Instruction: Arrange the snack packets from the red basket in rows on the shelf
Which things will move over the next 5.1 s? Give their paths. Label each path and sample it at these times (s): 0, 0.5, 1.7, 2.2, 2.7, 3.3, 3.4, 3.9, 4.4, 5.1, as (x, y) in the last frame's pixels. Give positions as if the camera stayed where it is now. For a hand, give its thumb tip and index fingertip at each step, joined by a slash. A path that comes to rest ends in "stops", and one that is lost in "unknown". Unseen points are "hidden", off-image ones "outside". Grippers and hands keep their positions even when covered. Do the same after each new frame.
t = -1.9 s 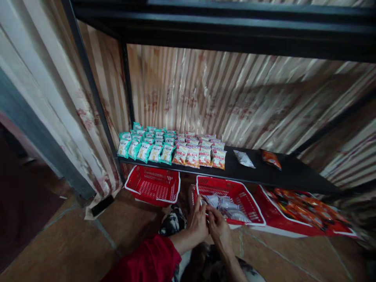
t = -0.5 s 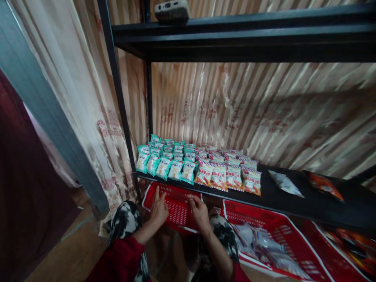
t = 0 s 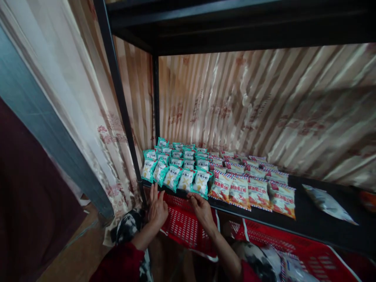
left hand: (161, 203)/(165, 191) (162, 184)/(161, 172) (158, 169)/(156, 163) (161, 163)/(161, 158) (161, 164)/(160, 158) (161, 164)/(160, 158) (161, 164)/(160, 158) (161, 164)/(160, 158) (161, 164)/(160, 158) (159, 172)/(157, 165)
right hand: (191, 196)/(188, 196) (172, 167)/(168, 166) (154, 157)/(152, 159) (164, 144)/(162, 144) (159, 145)/(160, 144) (161, 145)/(160, 146) (161, 144)/(160, 144) (167, 142)/(166, 141) (168, 140)/(168, 140) (165, 162)/(166, 164)

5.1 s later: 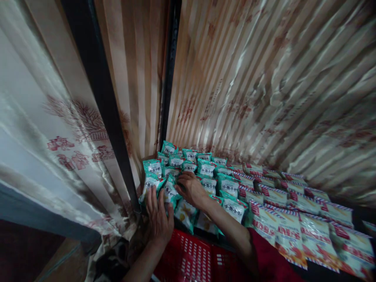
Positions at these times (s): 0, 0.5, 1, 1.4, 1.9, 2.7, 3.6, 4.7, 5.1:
left hand: (167, 203)/(164, 190) (168, 204)/(162, 190) (171, 202)/(168, 188) (169, 200)/(164, 186) (164, 197)/(164, 185) (161, 196)/(159, 182) (170, 199)/(168, 186) (171, 196)/(168, 184) (170, 196)/(168, 185)
right hand: (175, 185)/(176, 187) (174, 179)/(173, 185) (174, 179)/(173, 186) (171, 179)/(169, 182) (172, 179)/(170, 179) (169, 178)/(166, 179) (177, 170)/(174, 170) (183, 167)/(181, 164) (183, 164)/(181, 157)

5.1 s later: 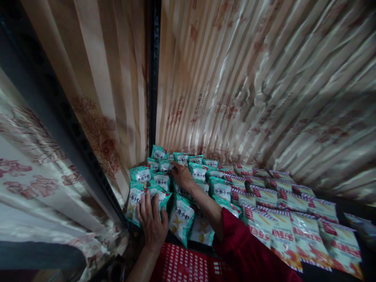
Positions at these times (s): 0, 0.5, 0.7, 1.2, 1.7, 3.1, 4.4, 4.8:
left hand: (160, 207)/(157, 195) (160, 207)/(157, 195) (160, 207)/(157, 195) (160, 207)/(158, 195) (161, 207)/(158, 194) (183, 222)/(182, 206) (189, 214)/(192, 200) (189, 213)/(190, 198)
right hand: (174, 170)/(172, 162) (174, 162)/(175, 159) (171, 161)/(173, 157) (167, 159)/(172, 155) unknown

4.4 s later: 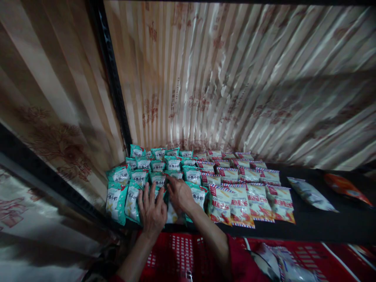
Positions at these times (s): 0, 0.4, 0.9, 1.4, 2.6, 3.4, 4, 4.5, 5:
left hand: (161, 200)/(164, 188) (162, 199)/(161, 186) (163, 199)/(162, 186) (160, 198)/(159, 187) (161, 209)/(158, 194) (160, 246)/(164, 228) (159, 247)/(163, 229) stops
right hand: (169, 184)/(166, 178) (165, 180)/(164, 177) (164, 182)/(162, 177) (166, 185)/(163, 178) (173, 240)/(165, 222) (172, 245)/(167, 229) (185, 251)/(176, 235) (182, 257)/(174, 238) (185, 256)/(176, 247)

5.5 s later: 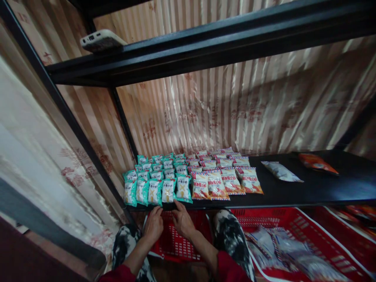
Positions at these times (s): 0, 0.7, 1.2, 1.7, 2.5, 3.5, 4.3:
left hand: (158, 218)/(162, 208) (158, 194)/(164, 192) (151, 173)/(157, 172) (155, 172)/(159, 172) (159, 165)/(163, 165) (159, 163)/(161, 164) (159, 160)/(160, 162)
right hand: (176, 218)/(171, 215) (176, 193)/(172, 189) (165, 178)/(163, 173) (161, 174)/(158, 170) (166, 171)/(162, 169) (169, 167)/(165, 165) (158, 165)/(157, 168)

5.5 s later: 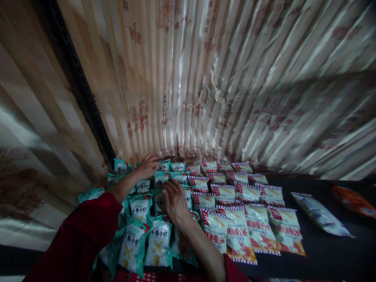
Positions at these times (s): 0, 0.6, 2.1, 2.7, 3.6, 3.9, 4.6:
left hand: (156, 167)/(160, 167) (169, 167)/(167, 171) (161, 175)/(164, 172) (156, 188)/(155, 194) (150, 186)/(152, 191) stops
right hand: (165, 191)/(161, 187) (169, 194)/(163, 192) (165, 200)/(160, 200) (171, 230)/(163, 227) (165, 252)/(156, 249) (164, 238)/(157, 232) (155, 217)/(152, 212)

